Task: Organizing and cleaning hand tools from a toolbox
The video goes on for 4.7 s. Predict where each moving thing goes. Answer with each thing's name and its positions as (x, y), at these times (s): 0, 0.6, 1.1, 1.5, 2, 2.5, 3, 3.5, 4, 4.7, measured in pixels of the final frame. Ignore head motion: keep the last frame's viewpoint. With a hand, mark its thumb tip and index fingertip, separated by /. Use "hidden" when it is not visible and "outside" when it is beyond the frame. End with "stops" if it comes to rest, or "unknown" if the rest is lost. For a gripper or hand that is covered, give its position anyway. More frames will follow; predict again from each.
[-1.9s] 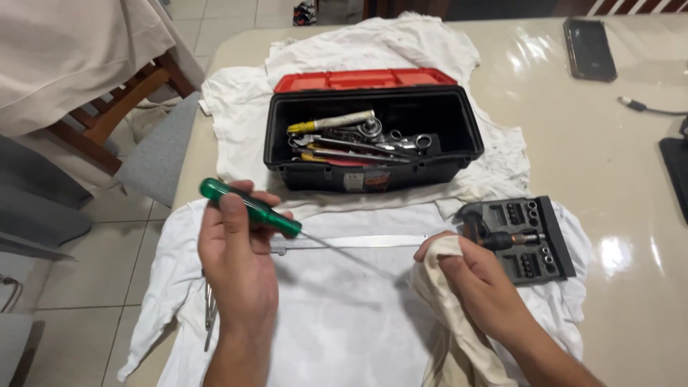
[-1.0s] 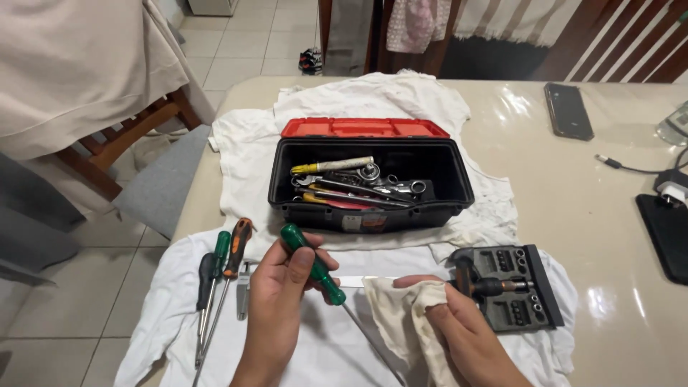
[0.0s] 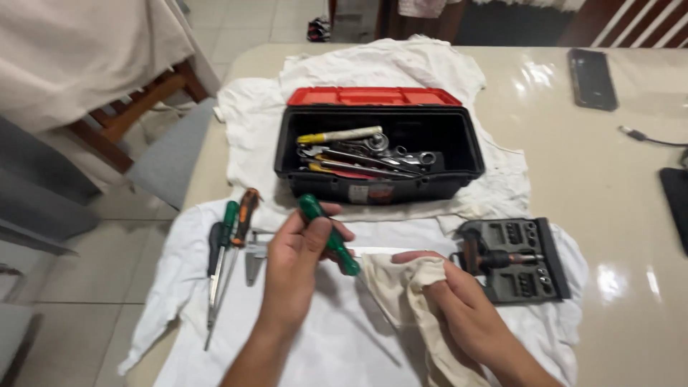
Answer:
large green-handled screwdriver: (340, 252) (363, 265) (367, 266) (365, 264) (369, 266) (368, 264) (369, 264) (369, 264) (350, 250) (339, 216)
cream cleaning rag: (419, 314) (412, 358) (421, 367) (417, 368) (421, 365) (427, 384) (430, 386) (427, 378) (427, 371) (438, 359)
left hand: (323, 220)/(336, 210) (352, 237)/(365, 224) (362, 243)/(371, 224) (360, 241)/(371, 223) (363, 242)/(373, 223) (362, 243)/(372, 224) (365, 242)/(372, 221) (366, 243)/(374, 224) (336, 228)/(345, 209) (330, 224)/(342, 203)
right hand: (428, 285)/(396, 267) (390, 305)/(369, 297) (389, 302)/(366, 305) (387, 301)/(363, 302) (388, 300)/(366, 303) (389, 300)/(364, 302) (391, 297)/(371, 302) (389, 299)/(367, 297) (397, 296)/(384, 314) (423, 276)/(395, 260)

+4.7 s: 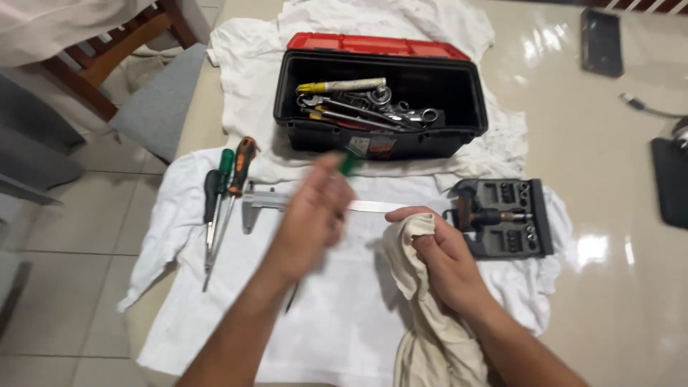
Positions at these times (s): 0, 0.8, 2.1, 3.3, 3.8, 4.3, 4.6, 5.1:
large green-handled screwdriver: (344, 168) (407, 250) (420, 252) (411, 223) (245, 173) (228, 169) (232, 177) (232, 177)
cream cleaning rag: (428, 306) (441, 316) (445, 328) (457, 308) (446, 311) (442, 297) (461, 290) (469, 263)
left hand: (335, 174)/(346, 155) (421, 263)/(416, 186) (424, 262)/(428, 208) (400, 231)/(409, 191) (248, 187)/(240, 136) (247, 192)/(232, 159) (299, 190)/(296, 163) (332, 111)/(360, 99)
right hand: (419, 231)/(394, 216) (449, 226)/(426, 202) (468, 213)/(435, 197) (470, 209)/(438, 182) (469, 203)/(436, 176) (467, 210)/(445, 181) (503, 186)/(472, 170) (513, 186)/(512, 183)

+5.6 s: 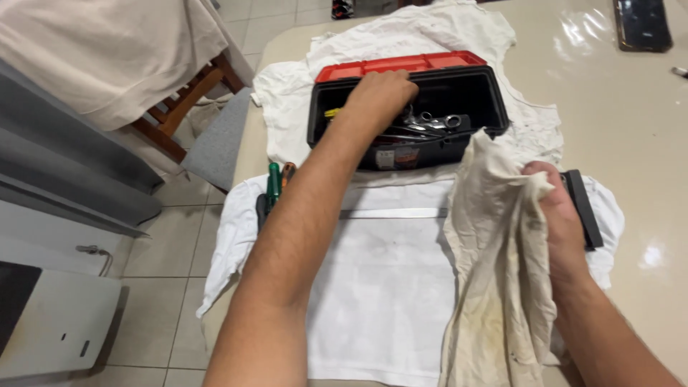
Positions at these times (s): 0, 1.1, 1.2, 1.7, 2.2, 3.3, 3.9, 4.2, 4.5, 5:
cream cleaning rag: (498, 263) (477, 284) (473, 290) (467, 308) (485, 299) (465, 306) (472, 309) (471, 308) (477, 309) (479, 313)
chrome ratchet wrench: hidden (397, 173) (421, 205) (435, 229) (440, 239) (433, 230) (435, 232) (431, 234) stops
left hand: (402, 99)/(407, 99) (380, 164)/(388, 158) (401, 193)/(409, 186) (441, 236)/(442, 224) (450, 258)/(435, 223) (437, 246)/(431, 214) (432, 244)/(438, 214) (431, 246)/(437, 218) (432, 241)/(437, 219) (434, 240)/(448, 218)
right hand: (516, 184)/(528, 180) (484, 197)/(478, 193) (469, 205)/(468, 194) (467, 216)/(433, 209) (499, 208)/(473, 217) (457, 241)/(465, 232) (456, 231)/(453, 223) (452, 236)/(443, 221) (452, 231)/(443, 233) (442, 232)/(449, 236)

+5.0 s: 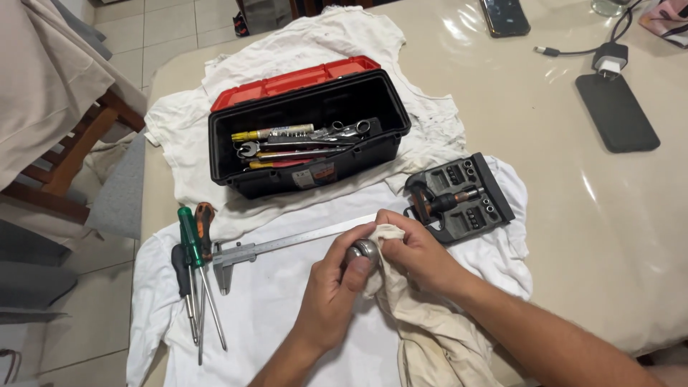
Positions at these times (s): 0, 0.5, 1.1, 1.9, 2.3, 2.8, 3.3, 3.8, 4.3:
cream cleaning rag: (425, 317) (425, 321) (430, 324) (399, 322) (398, 331) (411, 325) (404, 337) (401, 339) (418, 346)
chrome ratchet wrench: (362, 254) (352, 250) (377, 275) (326, 244) (338, 245) (341, 246) (323, 242) (205, 236) (148, 243)
left hand: (363, 258)/(375, 229) (346, 250)/(363, 220) (383, 288)/(387, 239) (329, 254)/(342, 226) (335, 256)/(363, 221) (338, 259)/(364, 227) (311, 234)/(323, 224) (192, 219)/(202, 222) (166, 245)/(145, 240)
right hand: (373, 243)/(382, 245) (370, 256)/(374, 251) (376, 251)/(379, 251) (369, 261)/(356, 239) (361, 264)/(342, 244) (378, 250)/(360, 258) (360, 274)/(369, 291) (361, 285)/(365, 293) (350, 296)/(350, 297)

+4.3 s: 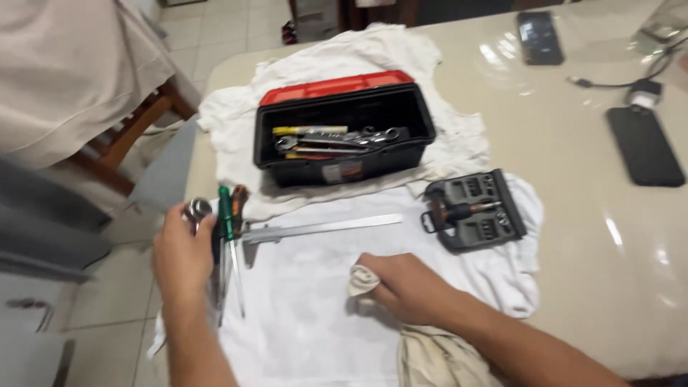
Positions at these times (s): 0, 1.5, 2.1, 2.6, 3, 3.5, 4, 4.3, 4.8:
cream cleaning rag: (425, 342) (419, 336) (415, 333) (407, 316) (408, 308) (412, 308) stops
chrome ratchet wrench: (197, 213) (198, 210) (205, 211) (202, 227) stops
left hand: (210, 218)/(193, 211) (200, 209)/(197, 208) (200, 215)/(190, 201) (273, 173)/(278, 156) (317, 141)/(311, 141) (328, 140)/(320, 143) (350, 142)/(341, 131) (362, 150)/(352, 138) (349, 108)/(343, 111)
right hand: (366, 286)/(367, 288) (370, 290)/(371, 295) (376, 291)/(373, 292) (367, 264)/(363, 272) (378, 256)/(383, 272) (377, 250)/(371, 263) (378, 256)/(373, 265) (380, 255)/(372, 265) (385, 250)/(375, 261)

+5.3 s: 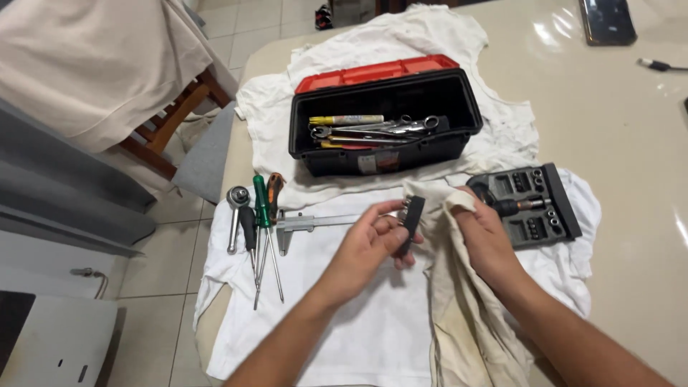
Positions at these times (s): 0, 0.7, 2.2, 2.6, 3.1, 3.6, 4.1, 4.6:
cream cleaning rag: (468, 296) (455, 310) (453, 308) (450, 307) stops
black screwdriver bit holder: (410, 224) hidden hidden (387, 240) (398, 239) (394, 241) (388, 243) (391, 248)
left hand: (404, 234)/(405, 204) (425, 259)/(419, 248) (400, 258)/(408, 250) (388, 237)/(392, 245) (393, 246)/(391, 260) (400, 247)/(390, 231) (392, 242)/(393, 227) (397, 249)/(393, 242)
right hand: (457, 204)/(437, 199) (430, 222)/(427, 238) (426, 247)/(435, 247) (433, 245)/(423, 245) (412, 245)/(412, 241) (412, 238)/(414, 244) (417, 245)/(408, 214) (417, 252)/(412, 231)

